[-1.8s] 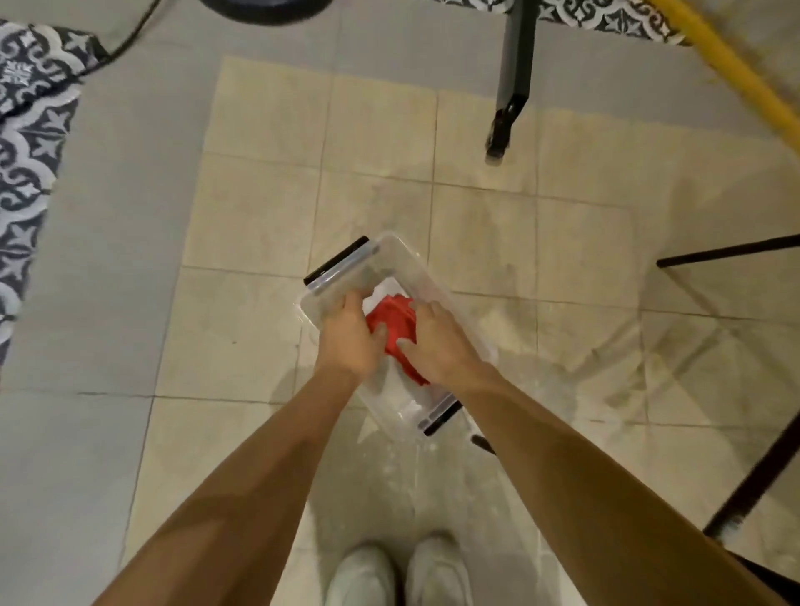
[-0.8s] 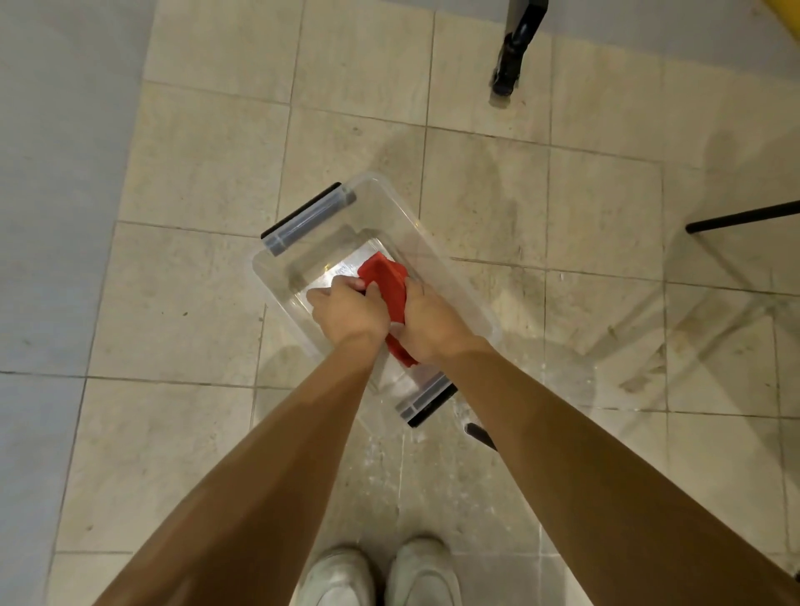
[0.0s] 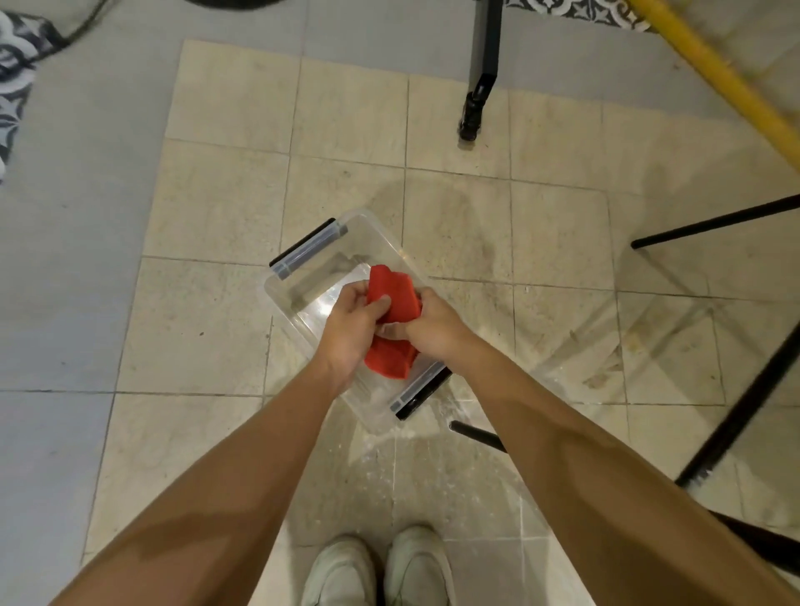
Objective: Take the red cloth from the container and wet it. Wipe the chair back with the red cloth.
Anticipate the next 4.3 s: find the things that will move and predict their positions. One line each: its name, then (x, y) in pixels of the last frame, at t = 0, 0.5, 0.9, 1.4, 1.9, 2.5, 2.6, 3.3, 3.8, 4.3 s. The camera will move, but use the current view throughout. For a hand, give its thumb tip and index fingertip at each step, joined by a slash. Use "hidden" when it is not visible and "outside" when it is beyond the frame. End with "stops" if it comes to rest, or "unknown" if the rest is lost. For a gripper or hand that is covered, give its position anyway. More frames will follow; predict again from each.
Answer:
left hand: (386, 296)/(385, 286) outside unknown
right hand: (373, 329)/(395, 292) (703, 491)/(736, 349) unknown

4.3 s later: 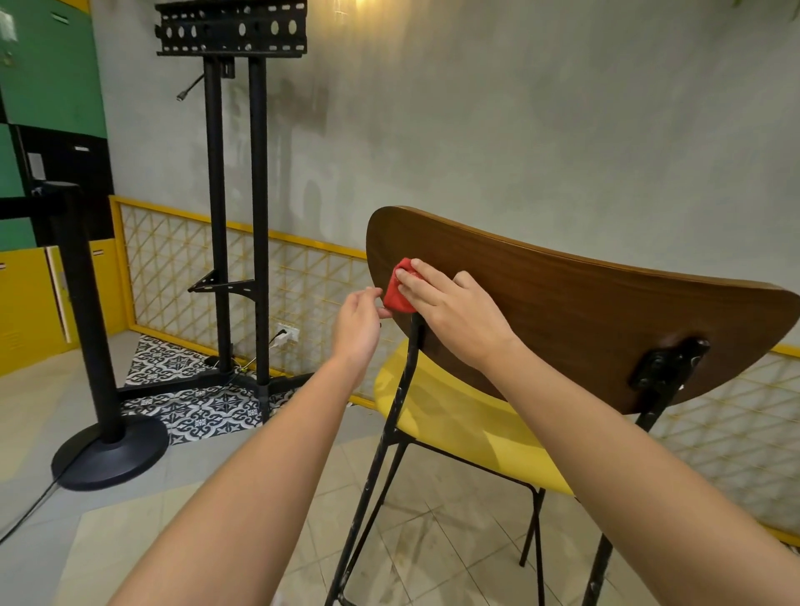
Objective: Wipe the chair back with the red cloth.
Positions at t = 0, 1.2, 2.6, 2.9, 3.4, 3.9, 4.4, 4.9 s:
red cloth: (399, 290) (397, 282) (411, 278) (408, 303) (406, 300) (417, 282) (423, 282) (409, 278)
left hand: (366, 288)/(380, 284) (353, 296)/(359, 298) (355, 312)/(363, 313) (357, 319)/(364, 321) (365, 320)/(372, 322) (366, 305)/(371, 309) (380, 299)/(384, 304) (377, 316)/(381, 320)
right hand: (432, 308)/(400, 275) (415, 307)/(393, 275) (415, 326)/(398, 294) (412, 343)/(401, 327) (416, 336)/(404, 320) (439, 318)/(414, 280) (450, 321)/(421, 284) (432, 311)/(406, 280)

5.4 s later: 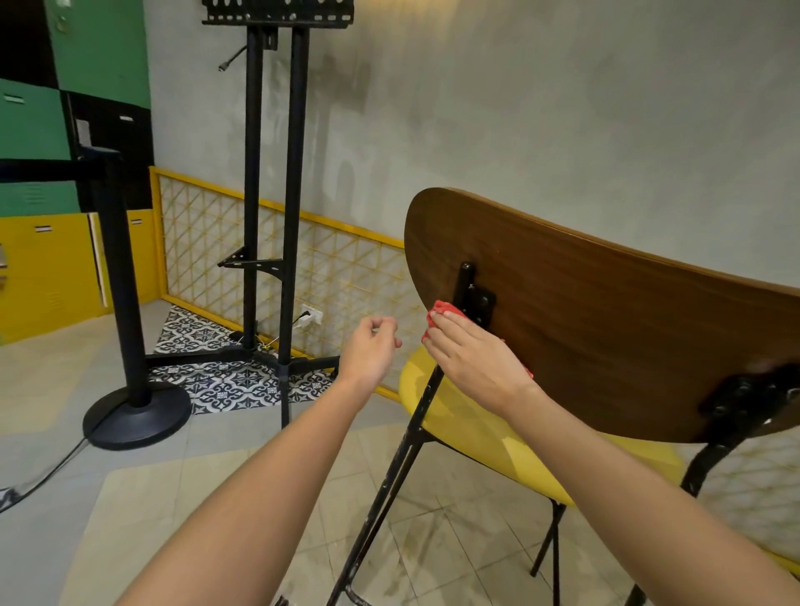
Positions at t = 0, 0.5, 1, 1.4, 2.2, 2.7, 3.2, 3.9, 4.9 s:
red cloth: (444, 314) (436, 310) (431, 344) (429, 352) (420, 389) (437, 355) (457, 328) (438, 314) (417, 388)
left hand: (391, 314)/(394, 319) (397, 328)/(406, 329) (395, 339)/(403, 339) (399, 344)/(405, 345) (401, 349)/(406, 354) (409, 335)/(414, 340) (419, 320)/(427, 327) (402, 325)/(406, 332) (380, 363)/(382, 368)
right hand: (458, 357)/(436, 329) (446, 353)/(429, 318) (441, 375)/(427, 341) (447, 376)/(430, 347) (449, 404)/(418, 374) (453, 378)/(431, 345) (486, 364)/(459, 324) (462, 338)/(441, 307) (450, 426)/(419, 385)

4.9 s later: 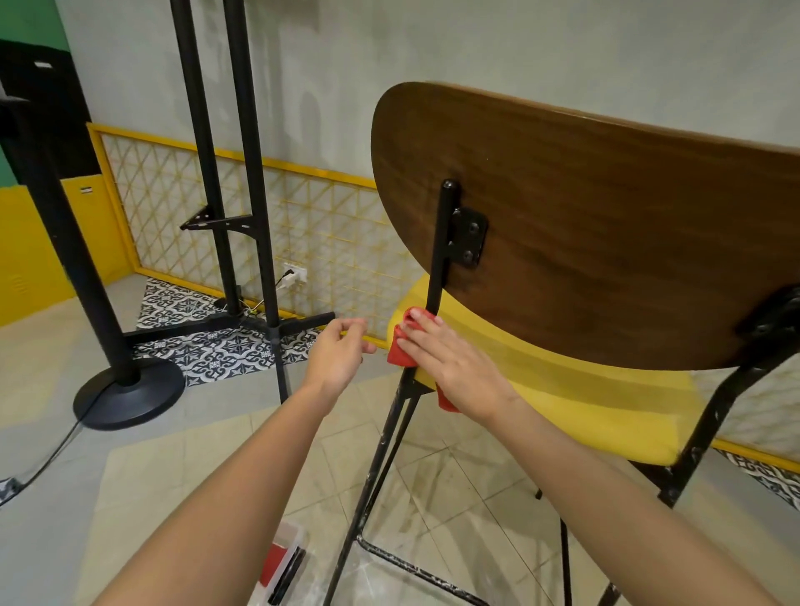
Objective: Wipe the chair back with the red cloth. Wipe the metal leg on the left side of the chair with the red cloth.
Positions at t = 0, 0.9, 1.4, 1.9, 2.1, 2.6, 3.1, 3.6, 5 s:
red cloth: (406, 339) (397, 370) (396, 364) (398, 392) (391, 402) (396, 420) (388, 401) (408, 395) (399, 423)
left hand: (360, 315)/(365, 321) (370, 348)/(374, 352) (372, 355)/(377, 361) (379, 357)/(386, 359) (382, 360)/(396, 353) (392, 380)/(376, 370) (377, 372)/(372, 359) (405, 362)/(392, 343) (395, 396)/(388, 378)
right hand: (446, 374)/(408, 335) (433, 406)/(399, 373) (429, 397)/(397, 362) (394, 395)/(386, 353) (376, 403)/(414, 334) (395, 379)/(389, 375) (419, 368)/(432, 368) (425, 375)/(440, 334) (424, 375)/(440, 338)

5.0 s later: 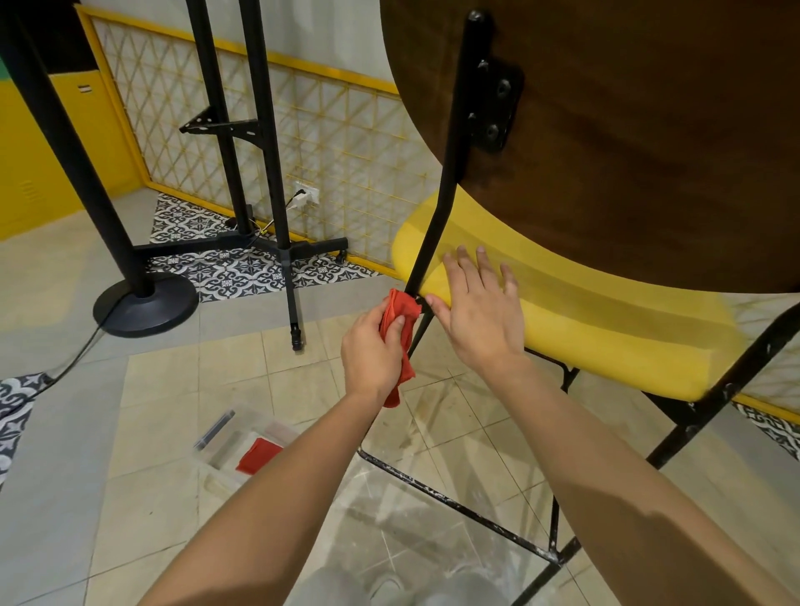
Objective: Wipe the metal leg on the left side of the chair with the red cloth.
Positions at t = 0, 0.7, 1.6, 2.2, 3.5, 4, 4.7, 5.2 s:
red cloth: (400, 340) (399, 351) (387, 371) (380, 380) (402, 346) (393, 367) (401, 399) (393, 394)
left hand: (396, 311)/(391, 293) (394, 311)/(384, 291) (379, 318)/(391, 336) (374, 328)/(385, 352) (406, 318)/(390, 292) (394, 344)/(389, 312) (394, 360)/(394, 347) (410, 349)/(396, 346)
right hand: (429, 291)/(451, 252) (430, 290)/(453, 252) (431, 288)/(454, 257) (433, 288)/(453, 259) (428, 296)/(452, 261) (399, 353)/(415, 321) (416, 352)/(414, 346) (377, 383)/(424, 344)

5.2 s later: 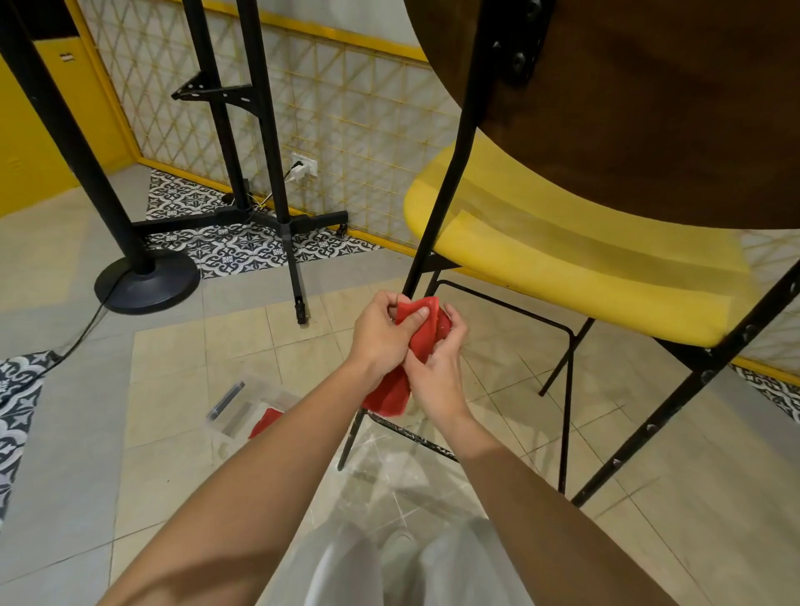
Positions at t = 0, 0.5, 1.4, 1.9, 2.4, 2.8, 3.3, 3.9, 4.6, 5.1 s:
red cloth: (410, 350) (400, 335) (402, 367) (397, 310) (388, 323) (376, 354) (373, 361) (385, 330) (395, 336) (402, 350)
left hand: (426, 305)/(411, 303) (371, 291)/(374, 288) (364, 318)/(374, 311) (360, 318)/(373, 310) (343, 338)/(357, 329) (346, 347)/(358, 341) (351, 346)/(360, 343) (351, 336)/(361, 332) (360, 320)/(368, 315) (370, 319)/(376, 316)
right hand: (394, 340)/(439, 300) (414, 298)/(425, 284) (408, 331)/(412, 313) (405, 340)/(392, 311) (411, 349)/(389, 333) (392, 368)/(378, 366) (390, 380)/(372, 372) (410, 348)/(380, 331) (402, 345)/(395, 332) (422, 321)/(423, 302)

